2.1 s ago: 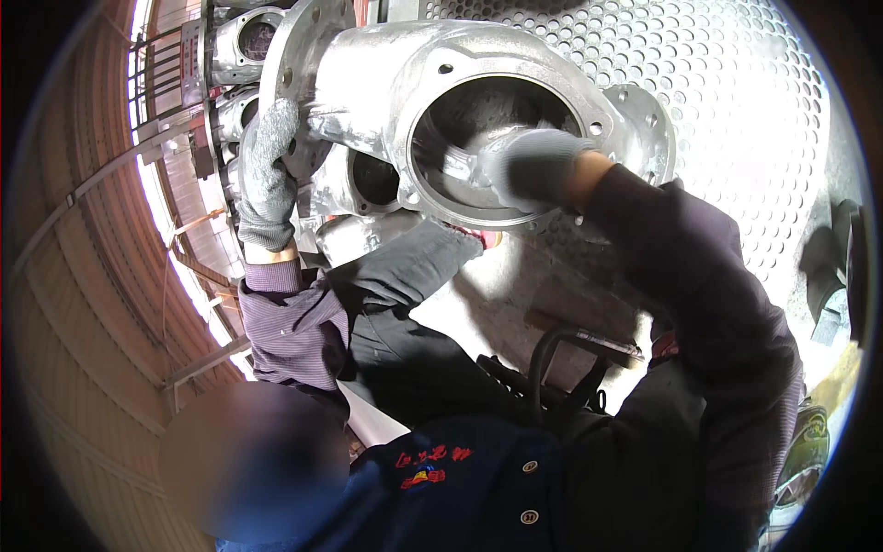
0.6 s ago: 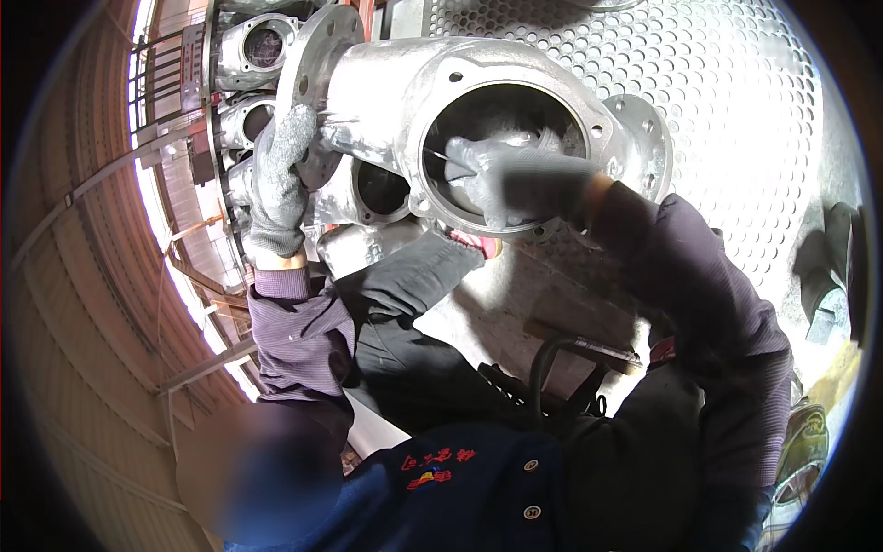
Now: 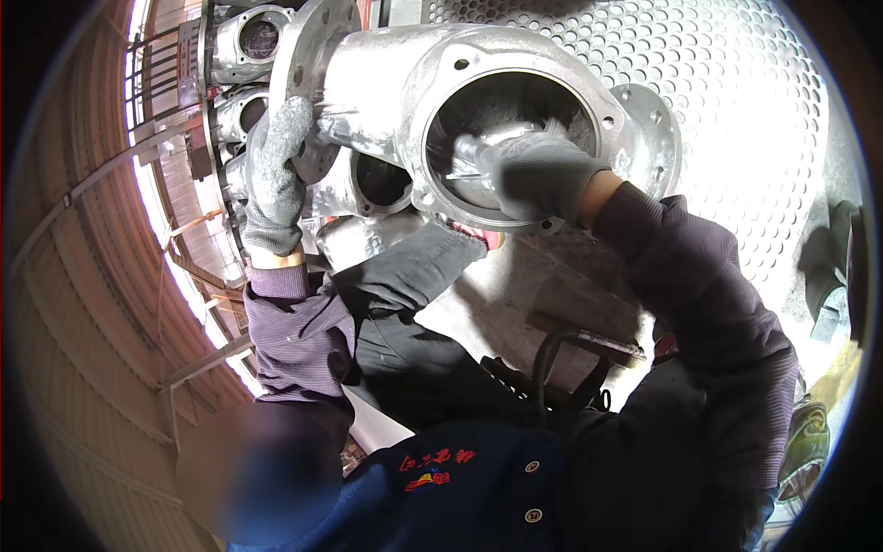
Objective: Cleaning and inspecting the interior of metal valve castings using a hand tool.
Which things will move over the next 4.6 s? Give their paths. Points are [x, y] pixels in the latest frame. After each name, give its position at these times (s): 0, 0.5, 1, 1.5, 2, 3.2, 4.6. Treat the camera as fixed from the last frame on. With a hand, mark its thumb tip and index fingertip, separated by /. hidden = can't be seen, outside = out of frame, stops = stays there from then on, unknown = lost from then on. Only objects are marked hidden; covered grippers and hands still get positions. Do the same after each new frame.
flanged metal valve casting: [462, 117] [465, 114] [458, 110] [458, 116] [502, 103] [530, 47] [683, 18]
thin metal scraper blade: [464, 177] [453, 170] [451, 131] [667, 184] [770, 240] [783, 202] [764, 112]
left hand: [290, 111]/[318, 97] [291, 126]/[305, 104] [284, 118]/[306, 97] [290, 100]/[315, 102] [316, 95]/[321, 59] [416, 52]/outside unknown
right hand: [484, 165]/[477, 151] [499, 186]/[488, 173] [466, 154]/[454, 128] [692, 136]/[646, 61] [762, 209]/[759, 185] [781, 244]/[777, 196] [767, 148]/[728, 152]

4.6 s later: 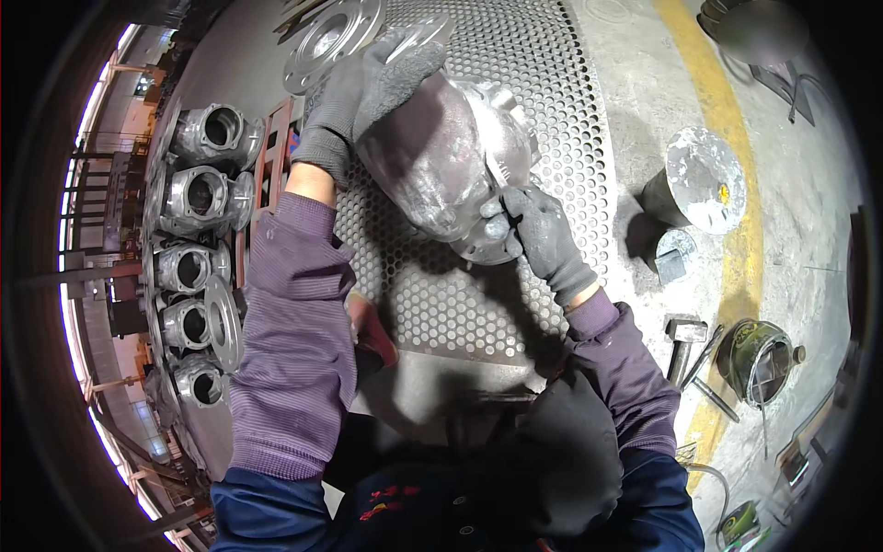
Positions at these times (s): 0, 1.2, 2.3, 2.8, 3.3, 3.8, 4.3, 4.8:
flanged metal valve casting: [441, 155] [430, 152] [414, 157] [409, 160] [413, 156] [417, 158] [420, 157] [426, 163]
thin metal scraper blade: [498, 177] [490, 171] [461, 141] [438, 136] [439, 122] [450, 158] [459, 147] [515, 135]
left hand: [407, 65]/[410, 40] [401, 70]/[405, 46] [381, 90]/[373, 58] [382, 97]/[370, 61] [383, 93]/[370, 59] [385, 101]/[375, 62] [386, 90]/[377, 59] [392, 95]/[380, 61]
right hand: [505, 194]/[487, 212] [501, 186]/[500, 163] [470, 183]/[463, 162] [468, 183]/[464, 163] [463, 186]/[459, 161] [475, 195]/[467, 171] [476, 184]/[474, 162] [537, 165]/[529, 133]

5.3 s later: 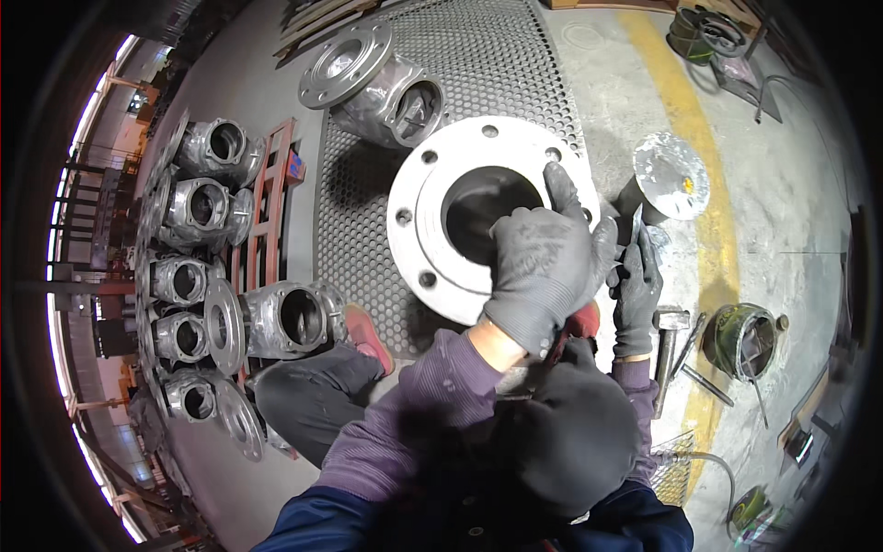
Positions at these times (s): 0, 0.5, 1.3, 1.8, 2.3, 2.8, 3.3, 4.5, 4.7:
flanged metal valve casting: [486, 221] [431, 251] [462, 184] [450, 183] [437, 199] [448, 196] [448, 192] [427, 197] [429, 197]
thin metal scraper blade: [637, 221] [621, 225] [593, 248] [568, 240] [663, 256] [690, 224] [686, 238] [503, 204] [494, 214]
left hand: [597, 232]/[539, 174] [465, 316]/[456, 251] [435, 95]/[431, 74] [389, 115]/[401, 88] [355, 137]/[357, 120] [368, 134]/[368, 111] [374, 132]/[376, 107] [342, 143]/[350, 109] [346, 141]/[353, 109]
right hand: [637, 245]/[639, 224] [621, 257]/[622, 235] [595, 263]/[593, 245] [572, 259]/[568, 238] [663, 268]/[669, 243] [695, 265]/[700, 232] [707, 263]/[690, 232] [522, 208]/[518, 205] [528, 213]/[523, 210]

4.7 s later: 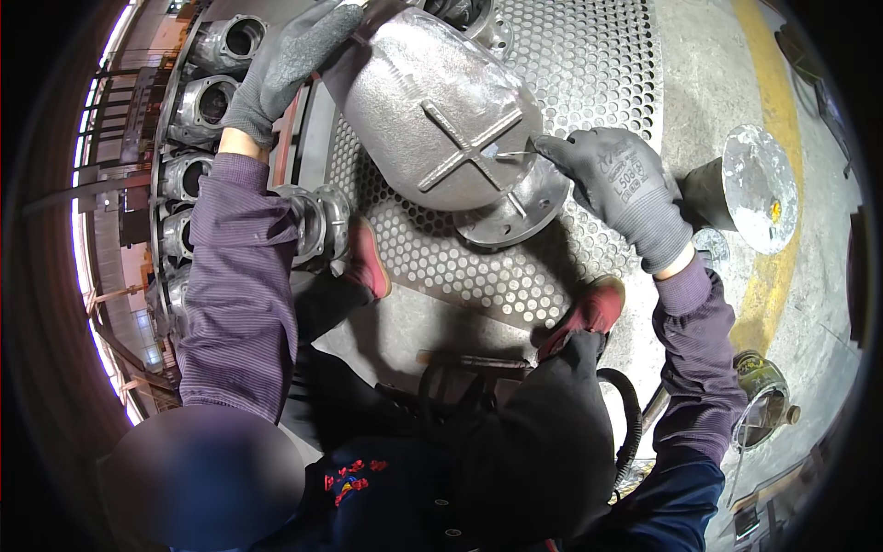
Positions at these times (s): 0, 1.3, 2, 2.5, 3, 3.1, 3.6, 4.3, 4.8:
flanged metal valve casting: [435, 117] [441, 102] stops
thin metal scraper blade: [516, 153] [521, 134] [515, 150] [540, 149] [531, 155] [522, 154] [561, 193] [524, 173] [569, 162]
left hand: [329, 44]/[346, 6] [341, 44]/[362, 6] [351, 38]/[361, 5] [351, 33]/outside [354, 33]/outside [350, 34]/[369, 0] [351, 33]/[364, 2] [360, 25]/outside [352, 31]/[357, 6]
right hand: [561, 164]/[556, 157] [548, 176]/[547, 149] [538, 186]/[533, 163] [560, 185]/[557, 168] [550, 186]/[549, 167] [549, 187]/[543, 166] [570, 216]/[566, 195] [551, 215]/[540, 172] [588, 213]/[589, 187]

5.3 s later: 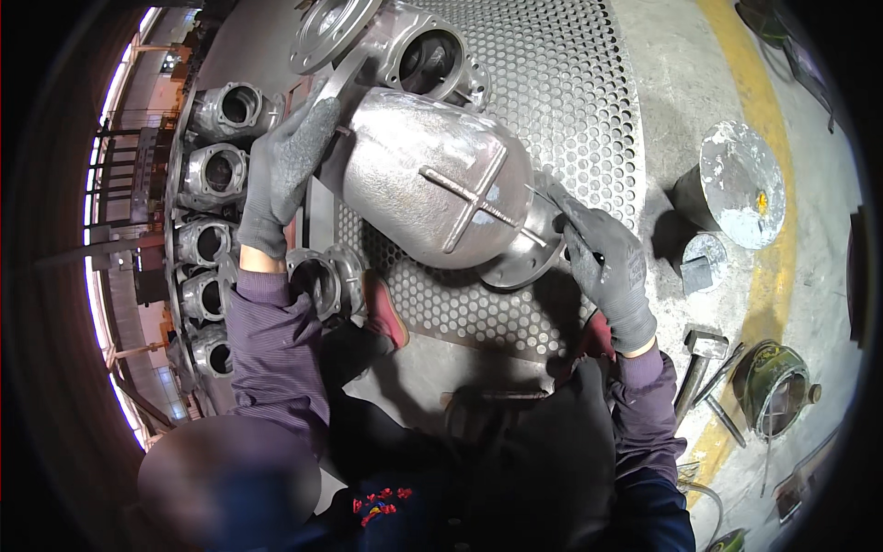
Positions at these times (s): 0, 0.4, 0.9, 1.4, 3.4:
flanged metal valve casting: [430, 177] [436, 185] [456, 161] [460, 160] [448, 255]
thin metal scraper blade: [542, 196] [566, 224] [615, 255] [623, 260] [576, 235]
left hand: [330, 130]/[324, 95] [335, 121]/[344, 86] [361, 84]/[373, 46] [341, 109]/[354, 75] [396, 318]/[418, 307]
right hand: [569, 238]/[568, 212] [591, 254]/[579, 218] [622, 278]/[620, 250] [629, 283]/[628, 257] [594, 255]/[589, 228]

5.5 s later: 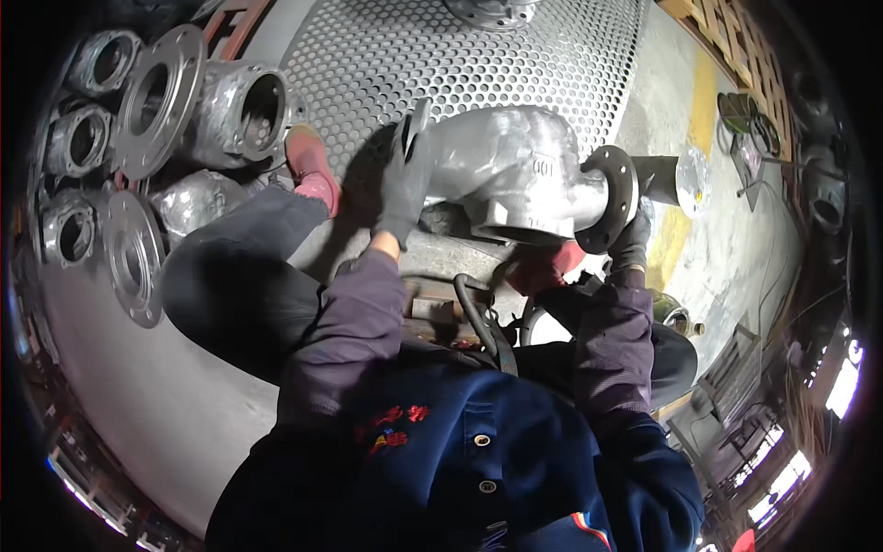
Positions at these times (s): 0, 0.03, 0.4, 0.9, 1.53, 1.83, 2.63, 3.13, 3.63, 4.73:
flanged metal valve casting: [510, 168] [512, 164] [512, 175] [470, 175] [419, 195] [406, 125] [405, 119] [411, 117] [409, 93] [426, 127]
thin metal scraper blade: hidden hidden hidden [619, 164] [562, 122] [607, 128] [514, 145] [513, 147] [535, 141] [606, 88]
left hand: [416, 145]/[404, 125] [418, 140]/[415, 117] [410, 83]/[423, 92] [380, 28]/[372, 19] [431, 84]/[414, 57] [321, 11]/[342, 12] [322, 3]/[324, 12] [304, 8]/[324, 29] outside [335, 167]/[321, 154]
right hand: [615, 201]/[621, 188] [624, 199]/[625, 187] [626, 202]/[629, 185] [581, 192]/[584, 161] [540, 165]/[510, 119] [596, 147]/[594, 130] [516, 163]/[516, 146] [515, 166]/[513, 154] [535, 161]/[533, 148] [580, 113]/[582, 87]

